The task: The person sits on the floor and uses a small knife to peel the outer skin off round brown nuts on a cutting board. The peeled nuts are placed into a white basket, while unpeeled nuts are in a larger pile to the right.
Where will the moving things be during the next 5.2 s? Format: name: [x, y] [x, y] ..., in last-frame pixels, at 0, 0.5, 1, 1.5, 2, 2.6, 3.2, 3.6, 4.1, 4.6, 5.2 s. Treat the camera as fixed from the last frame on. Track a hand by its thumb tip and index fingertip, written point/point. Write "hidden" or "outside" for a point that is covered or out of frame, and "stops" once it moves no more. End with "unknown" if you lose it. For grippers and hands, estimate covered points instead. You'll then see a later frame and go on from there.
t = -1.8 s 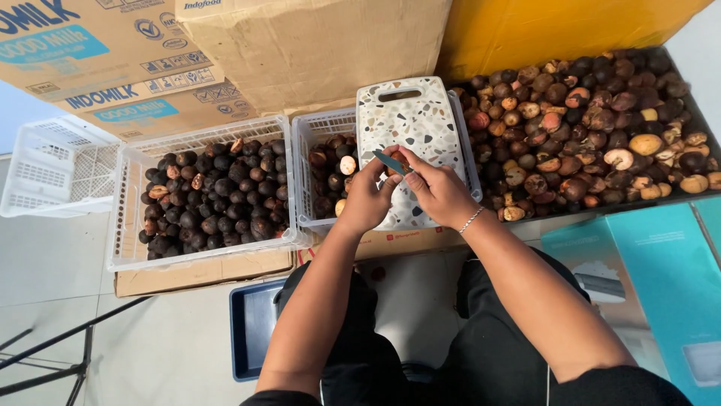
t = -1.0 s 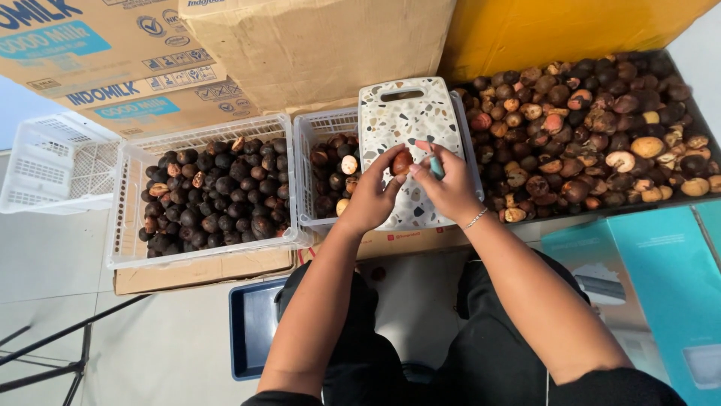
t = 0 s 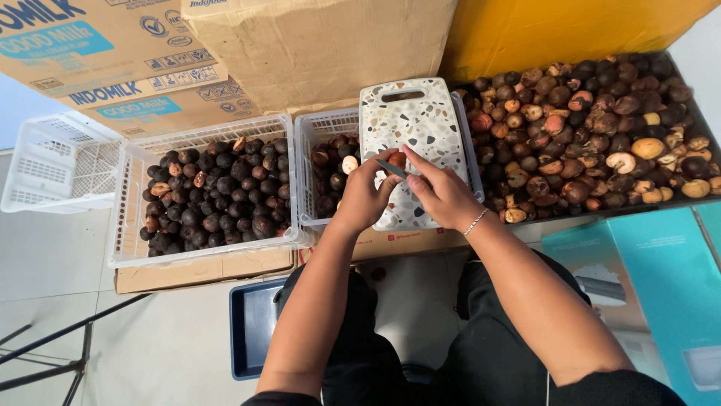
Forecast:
left hand: [404, 174]/[397, 146] [405, 174]/[401, 147] [403, 177]/[399, 150] [405, 178]/[401, 149] [404, 177]/[401, 152] [406, 176]/[405, 156] [409, 183]/[406, 168] [410, 187]/[404, 163] [404, 179]/[405, 163] stops

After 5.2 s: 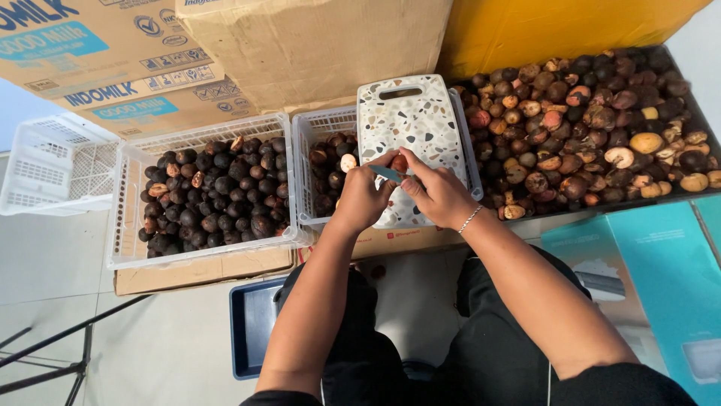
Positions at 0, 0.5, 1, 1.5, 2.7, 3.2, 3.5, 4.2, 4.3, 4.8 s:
small teal knife: [397, 177] [402, 172] [408, 163] [411, 163] [398, 172] [396, 175] stops
right hand: [407, 179]/[398, 151] [413, 176]/[402, 150] [418, 170]/[405, 151] [423, 168]/[406, 146] [405, 179]/[397, 153] stops

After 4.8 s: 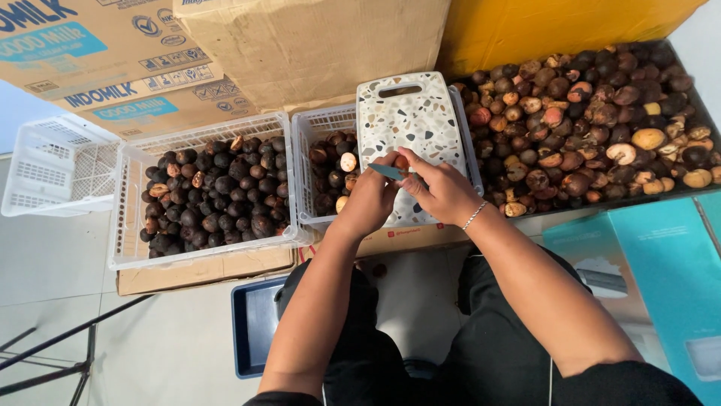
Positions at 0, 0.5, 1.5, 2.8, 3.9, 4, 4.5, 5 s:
small teal knife: [398, 175] [397, 175] [404, 163] [402, 168] [407, 161] [411, 158] [429, 149] [405, 160]
left hand: [404, 180]/[406, 155] [403, 181]/[404, 156] [406, 184]/[405, 166] [407, 184]/[408, 159] [409, 184]/[409, 167] [412, 183]/[410, 160] [411, 181]/[406, 147] [401, 174]/[389, 153]
right hand: [405, 176]/[399, 149] [405, 181]/[398, 151] [413, 169]/[403, 152] [408, 173]/[396, 148] [415, 164]/[402, 150] [417, 156]/[401, 144] [407, 164]/[409, 146] [418, 168]/[408, 138]

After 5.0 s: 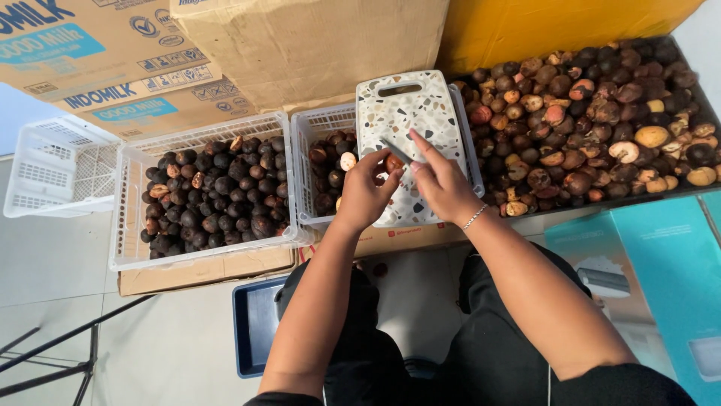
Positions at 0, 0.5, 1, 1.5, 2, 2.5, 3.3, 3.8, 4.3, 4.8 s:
left hand: [401, 173]/[389, 152] [402, 171]/[395, 149] [403, 180]/[397, 160] [400, 180]/[393, 161] [405, 178]/[396, 170] [406, 176]/[396, 160] stops
right hand: [419, 167]/[409, 137] [410, 170]/[397, 146] stops

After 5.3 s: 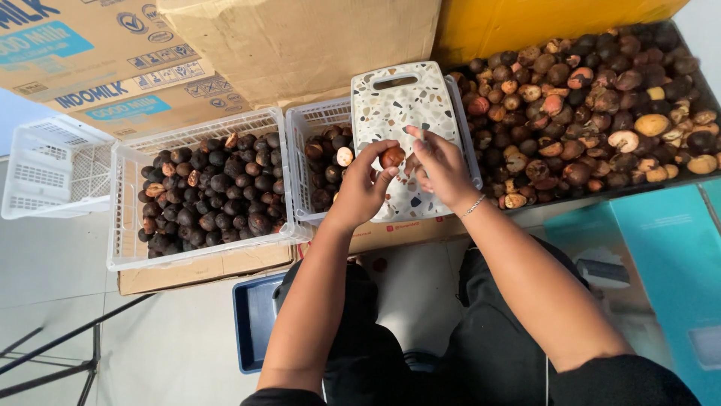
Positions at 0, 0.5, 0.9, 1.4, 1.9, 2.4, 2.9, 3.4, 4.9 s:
small teal knife: [426, 144] [432, 133] [430, 134] [425, 136] [393, 157] [389, 160] [387, 160] [389, 160] [391, 153]
left hand: [400, 169]/[400, 143] [405, 172]/[393, 140] [405, 172]/[397, 143] [404, 175]/[401, 143] [398, 165]/[394, 140] [392, 167]/[388, 143] [388, 165]/[383, 142] [388, 167]/[382, 144] [389, 162]/[384, 150]
right hand: [416, 141]/[409, 129] [409, 153]/[412, 138] [406, 153]/[410, 142] [402, 157]/[406, 144] [408, 164]/[396, 140] [399, 171]/[394, 139] [400, 170]/[393, 139] [398, 171]/[392, 141] [403, 161]/[391, 140]

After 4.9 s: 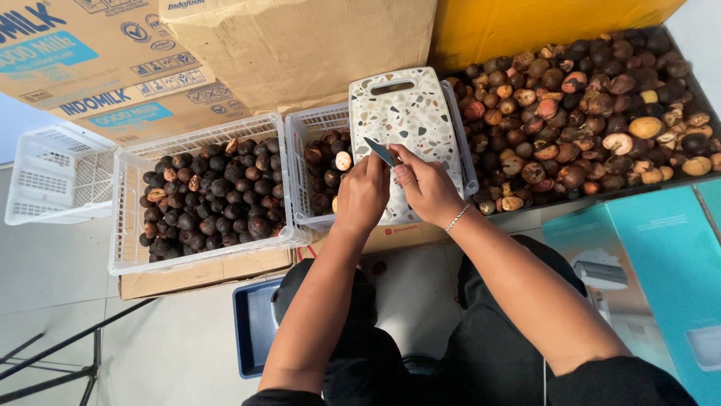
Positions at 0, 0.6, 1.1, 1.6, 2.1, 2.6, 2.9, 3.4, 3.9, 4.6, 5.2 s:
right hand: [400, 165]/[389, 145] [401, 161]/[395, 146] [399, 164]/[389, 144] [403, 164]/[391, 143] [404, 165]/[392, 141] [405, 162]/[389, 145] [406, 163]/[391, 144] [408, 162]/[391, 147] [409, 163]/[392, 147] [409, 164]/[393, 142] [414, 160]/[395, 150]

